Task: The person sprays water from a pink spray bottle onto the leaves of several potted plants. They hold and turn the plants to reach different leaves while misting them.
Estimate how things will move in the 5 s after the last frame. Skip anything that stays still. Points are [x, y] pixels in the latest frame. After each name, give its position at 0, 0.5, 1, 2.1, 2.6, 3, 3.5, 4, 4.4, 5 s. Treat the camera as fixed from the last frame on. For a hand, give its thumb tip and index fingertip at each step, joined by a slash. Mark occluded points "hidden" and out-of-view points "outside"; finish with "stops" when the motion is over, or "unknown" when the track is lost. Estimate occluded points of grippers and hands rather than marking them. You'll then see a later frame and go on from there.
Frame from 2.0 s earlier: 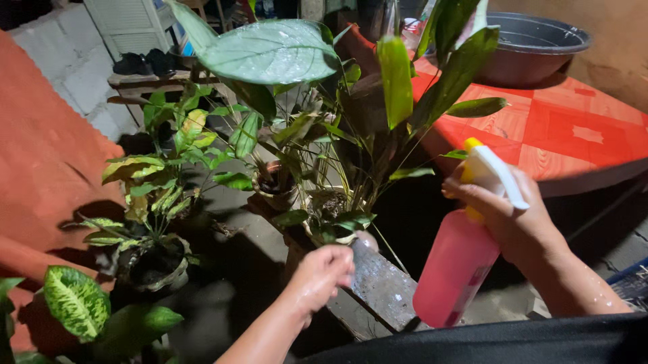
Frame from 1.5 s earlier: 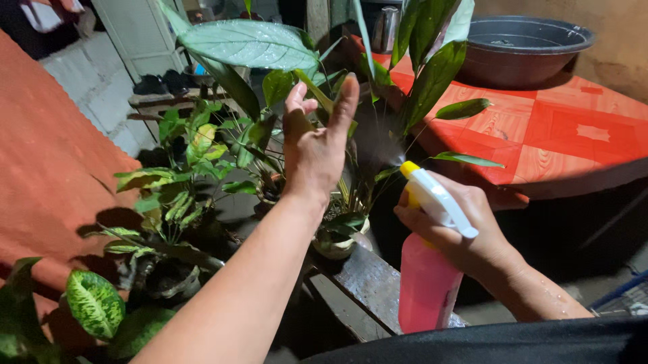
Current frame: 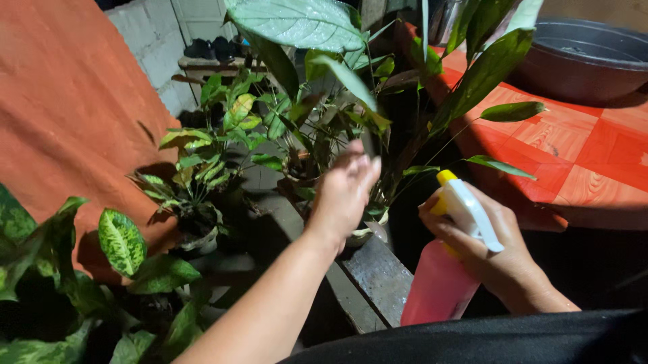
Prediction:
pink spray bottle: [446, 269] [467, 270] [471, 269] [453, 273] [443, 265] [442, 264] [445, 285] [430, 278] [421, 271] [420, 259]
left hand: [376, 165]/[370, 151] [289, 348]/[290, 356] outside [326, 272]/[329, 274] [336, 251]/[341, 254] [356, 228]/[362, 231] [368, 235]/[373, 240] [357, 239]/[362, 243] [360, 243]/[364, 249] [351, 233]/[356, 240]
right hand: [433, 225]/[432, 209] [455, 221]/[456, 211] [461, 212]/[462, 200] [450, 219]/[448, 209] [434, 209]/[442, 201] [434, 209]/[443, 205] [430, 242]/[437, 238] [418, 239]/[424, 235] [407, 231]/[413, 225] [414, 224]/[414, 214]

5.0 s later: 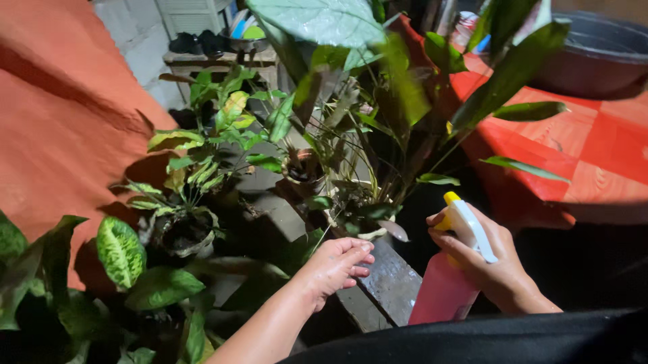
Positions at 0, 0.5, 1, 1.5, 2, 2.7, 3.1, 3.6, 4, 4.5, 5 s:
pink spray bottle: [448, 275] [454, 275] [441, 309] outside outside outside [516, 301] [476, 247] [475, 226] [501, 219] [499, 211]
left hand: [368, 246]/[372, 251] [365, 256]/[369, 259] [341, 335]/[347, 332] outside outside outside [447, 327]/[443, 321] [417, 261]/[419, 263] [419, 254]/[422, 254] [435, 234]/[441, 234] [436, 230]/[436, 236]
right hand: [439, 237]/[437, 225] [443, 240]/[439, 229] [435, 258]/[427, 241] [447, 315]/[436, 285] outside [514, 314]/[504, 296] [483, 259]/[482, 249] [457, 220]/[455, 209] [463, 195]/[454, 172] [487, 184]/[480, 173] [489, 163]/[489, 153]

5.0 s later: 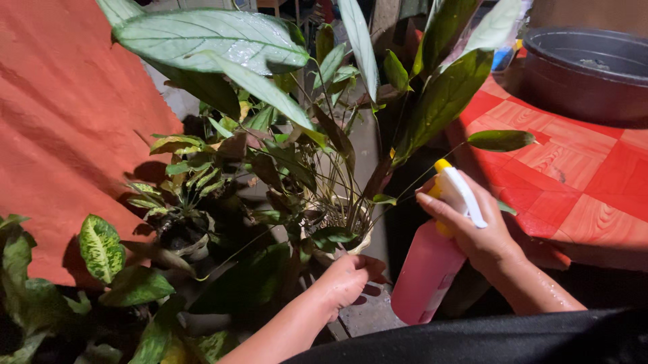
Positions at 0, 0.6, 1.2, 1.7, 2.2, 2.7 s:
pink spray bottle: [431, 255] [430, 270] [433, 285] [479, 227] [438, 238] [425, 251]
tall long-leaved plant in a cream pot: [342, 159] [342, 159] [342, 159] [338, 158] [365, 160] [352, 163]
left hand: [381, 265]/[385, 270] [376, 269]/[380, 271] [368, 266]/[373, 267] [462, 139]/[452, 102] [384, 109]/[365, 78] [354, 117]/[341, 79]
right hand: [422, 201]/[430, 189] [406, 229]/[411, 216] [411, 248]/[413, 234] [483, 155]/[488, 144] [430, 173]/[435, 148] [404, 203]/[407, 191]

